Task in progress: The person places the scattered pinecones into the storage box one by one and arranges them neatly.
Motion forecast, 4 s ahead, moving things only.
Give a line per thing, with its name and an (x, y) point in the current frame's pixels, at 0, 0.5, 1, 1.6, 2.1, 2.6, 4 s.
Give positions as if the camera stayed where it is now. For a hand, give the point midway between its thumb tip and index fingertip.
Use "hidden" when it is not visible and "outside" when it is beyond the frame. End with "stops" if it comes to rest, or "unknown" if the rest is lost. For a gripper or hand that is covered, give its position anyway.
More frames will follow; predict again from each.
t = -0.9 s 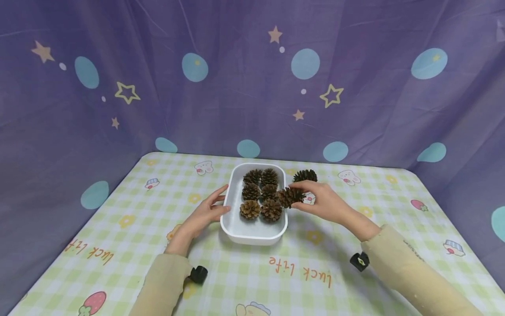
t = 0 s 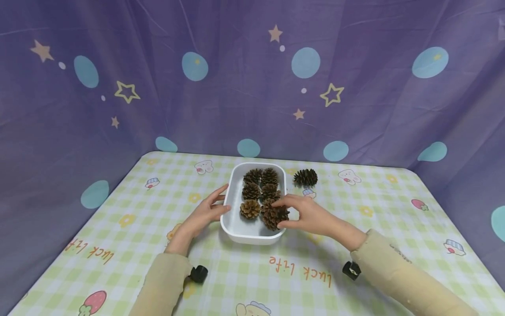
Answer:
brown pinecone: (275, 216) (273, 222) (271, 225) stops
right hand: (268, 215) (264, 220) (260, 223) (259, 225) (260, 226) (266, 216) (294, 179)

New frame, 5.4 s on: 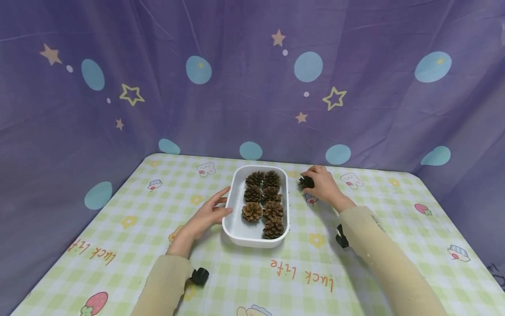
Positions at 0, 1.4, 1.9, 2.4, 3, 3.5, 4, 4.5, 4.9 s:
dark brown pinecone: (307, 183) (306, 187) (304, 190) (302, 190) (298, 194) (297, 193) (287, 194) (278, 196) (272, 199)
right hand: (296, 183) (295, 185) (293, 186) (291, 187) (287, 190) (285, 189) (275, 191) (266, 195) (259, 199)

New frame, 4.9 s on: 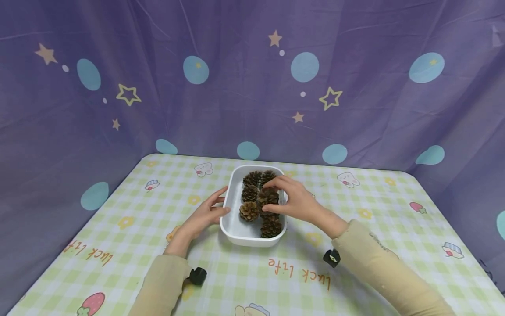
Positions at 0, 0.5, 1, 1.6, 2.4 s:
dark brown pinecone: (269, 198) (264, 201) (259, 211) (256, 220) (254, 225)
right hand: (256, 199) (251, 200) (244, 211) (242, 219) (242, 225)

